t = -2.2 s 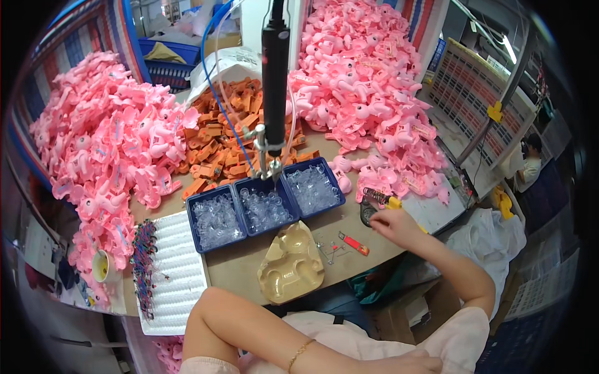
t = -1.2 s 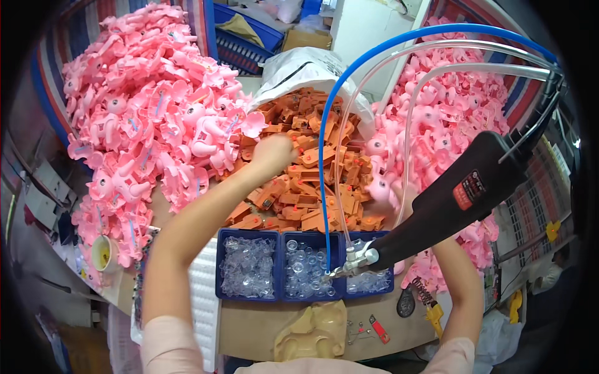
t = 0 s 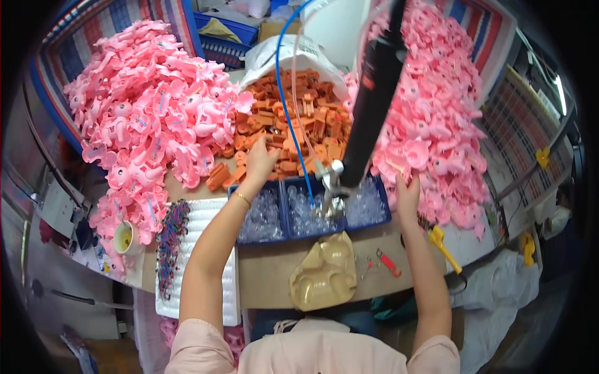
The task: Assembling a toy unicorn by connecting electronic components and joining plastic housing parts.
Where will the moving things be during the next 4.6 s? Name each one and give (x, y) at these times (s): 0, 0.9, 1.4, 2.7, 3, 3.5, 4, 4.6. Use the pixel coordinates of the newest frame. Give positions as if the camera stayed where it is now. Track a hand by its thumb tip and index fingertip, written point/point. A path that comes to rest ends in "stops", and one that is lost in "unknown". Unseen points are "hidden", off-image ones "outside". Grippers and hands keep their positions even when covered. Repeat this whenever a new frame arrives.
pink unicorn half shell: (402, 166) (326, 274) stops
orange gearbox module: hidden (228, 167) (272, 247) (323, 285) (321, 274) (320, 277) (338, 271) (333, 268)
left hand: (282, 148)/(275, 143) (232, 169)/(222, 166) (251, 242)/(250, 232) (306, 303)/(315, 275) (313, 290)/(320, 277) (316, 295)/(312, 274) (337, 290)/(330, 270) (184, 248)/(178, 246)
right hand: (401, 172)/(412, 164) (336, 294)/(340, 271) (321, 288)/(320, 262) (339, 288)/(337, 267) (338, 285)/(333, 257) (337, 295)/(334, 253) (353, 271)/(353, 249) (362, 267)/(361, 257)

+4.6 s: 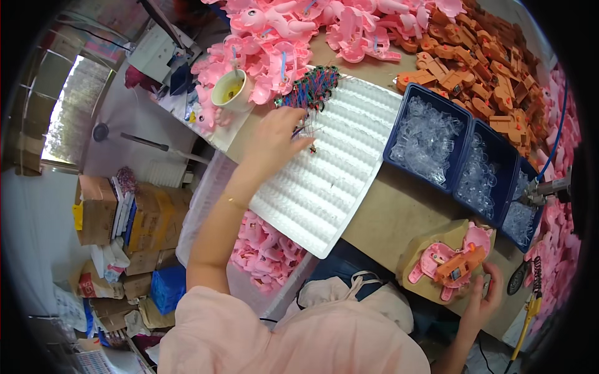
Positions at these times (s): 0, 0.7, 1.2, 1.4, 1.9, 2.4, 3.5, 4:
wire harness with speaker and LEDs: (299, 129) (341, 162) (438, 254) (446, 265) (435, 262) (438, 268) (428, 264) (432, 250)
left hand: (305, 126)/(298, 121) (328, 151)/(335, 143) (415, 256)/(422, 238) (425, 265)/(435, 256) (429, 250)/(433, 240) (428, 266)/(435, 255) (411, 269)/(413, 265) (423, 253)/(428, 245)
right hand: (480, 279)/(486, 266) (440, 295)/(441, 292) (451, 311)/(461, 307) (459, 284)/(468, 276) (432, 291)/(449, 280) (448, 275)/(457, 269) (439, 245)/(437, 228) (506, 324)/(512, 320)

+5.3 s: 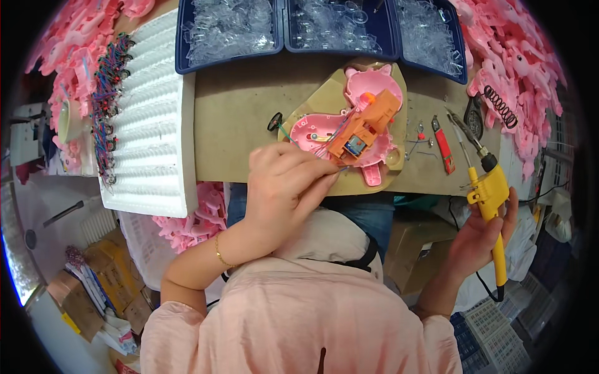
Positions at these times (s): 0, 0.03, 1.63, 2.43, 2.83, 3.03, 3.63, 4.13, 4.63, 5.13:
wire harness with speaker and LEDs: (309, 148) (310, 147) (318, 140) (321, 139) (321, 140) (332, 130) (335, 130) (333, 130) (318, 142) (328, 131)
yellow soldering iron: (490, 192) (488, 192) (388, 237) (409, 239) (436, 229) (439, 221) (423, 221) (435, 222) (470, 212) (432, 228)
left hand: (326, 181)/(331, 171) (327, 180)/(332, 169) (334, 169)/(329, 170) (335, 170)/(331, 169) (328, 171)/(331, 166) (338, 164)/(336, 155) (335, 161)/(334, 159) (337, 164)/(335, 157) (330, 183)/(333, 175) (339, 171)/(337, 166)
right hand: (501, 221)/(510, 189) (499, 222)/(508, 189) (397, 268)/(401, 230) (403, 266)/(422, 230) (416, 277)/(448, 240) (428, 277)/(464, 238) (401, 269)/(440, 244) (412, 270)/(456, 239) (462, 260)/(487, 221) (408, 273)/(445, 241)

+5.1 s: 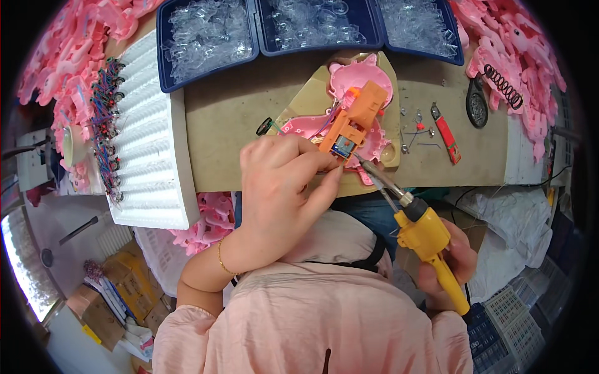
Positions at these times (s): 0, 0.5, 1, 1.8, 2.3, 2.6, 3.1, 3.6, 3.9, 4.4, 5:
orange gearbox module: (354, 124) (354, 124) (354, 124) (343, 135) (327, 129) (327, 127) (327, 127) (327, 127) (327, 127) (327, 127) (328, 143)
wire harness with speaker and LEDs: (314, 133) (313, 134) (317, 130) (310, 164) (269, 122) (267, 125) (266, 124) (264, 125) (276, 118) (283, 138) (291, 159)
yellow soldering iron: (424, 234) (403, 240) (440, 226) (488, 193) (461, 202) (435, 217) (421, 222) (419, 225) (448, 221) (539, 131) (526, 129)
left hand: (330, 173)/(327, 169) (330, 173)/(327, 169) (330, 174)/(331, 163) (328, 121)/(330, 120) (338, 156)/(335, 151) (338, 156)/(333, 153) (339, 154)/(335, 151) (340, 153)/(334, 150) (350, 158)/(344, 154) (324, 145)/(321, 134) (290, 193)/(287, 179)
right hand: (411, 274)/(448, 240) (410, 270)/(400, 232) (441, 254)/(441, 209) (484, 222)/(502, 197) (452, 261)/(485, 215) (419, 266)/(460, 228) (438, 247)/(428, 215) (401, 266)/(434, 235) (425, 267)/(461, 226) (536, 148)/(543, 135) (343, 125)/(335, 110)

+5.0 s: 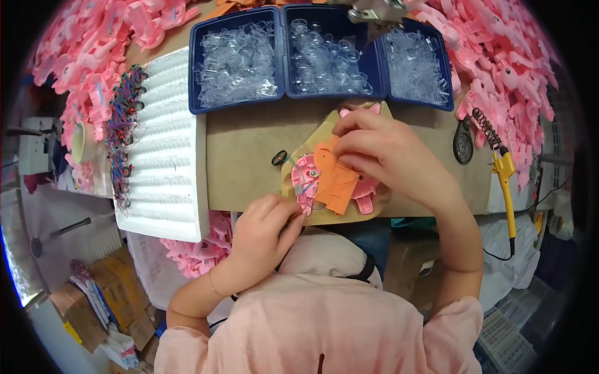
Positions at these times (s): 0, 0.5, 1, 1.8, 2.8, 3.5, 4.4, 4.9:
orange gearbox module: (337, 178) (367, 176) hidden hidden (357, 187) (338, 218) stops
wire harness with speaker and LEDs: (301, 187) (312, 151) (317, 152) (318, 149) (318, 150) (332, 141) (331, 153) (344, 160)
left hand: (298, 217)/(297, 204) (297, 179)/(302, 161) (301, 198)/(301, 177) (289, 213)/(300, 188) (306, 180)/(305, 162) (324, 147)/(325, 138) (324, 158)/(324, 145) (328, 162)/(333, 149)
right hand: (349, 163)/(344, 150) (404, 180)/(405, 172) (326, 191)/(314, 178) (326, 189)/(317, 177) (375, 178)/(378, 162) (345, 118)/(334, 113) (351, 178)/(351, 172) (347, 179)/(342, 171)

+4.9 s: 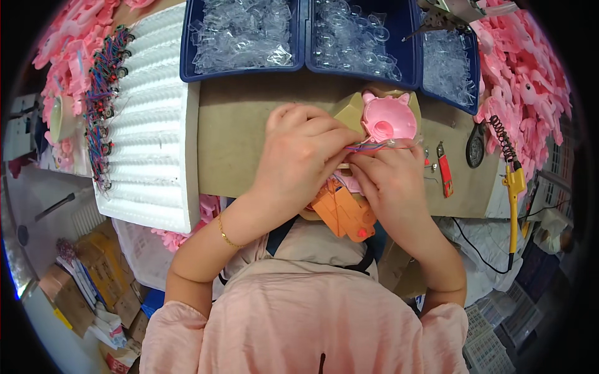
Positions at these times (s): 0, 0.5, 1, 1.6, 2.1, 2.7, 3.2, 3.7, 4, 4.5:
orange gearbox module: (343, 211) (343, 211) (357, 214) (358, 175) stops
wire harness with speaker and LEDs: (358, 148) (362, 137) (345, 122) (335, 131) (335, 131) (335, 131) (350, 144) (366, 160) (366, 153) (361, 164)
left hand: (344, 150)/(351, 137) (351, 146)/(352, 133) (338, 138)/(335, 129) (302, 198)/(317, 180) (336, 195)/(360, 167) (326, 156)/(315, 138) (330, 181)/(350, 157) (341, 166)/(344, 154) (336, 162)/(341, 151) (340, 171)/(350, 157)
right hand: (361, 170)/(356, 161) (358, 167)/(356, 156) (359, 239)/(375, 195) (373, 199)/(363, 154) (391, 198)/(401, 159) (387, 131)/(391, 100) (353, 119)/(358, 94) (388, 130)/(380, 112) (403, 136)/(393, 127) (389, 137)/(393, 120)

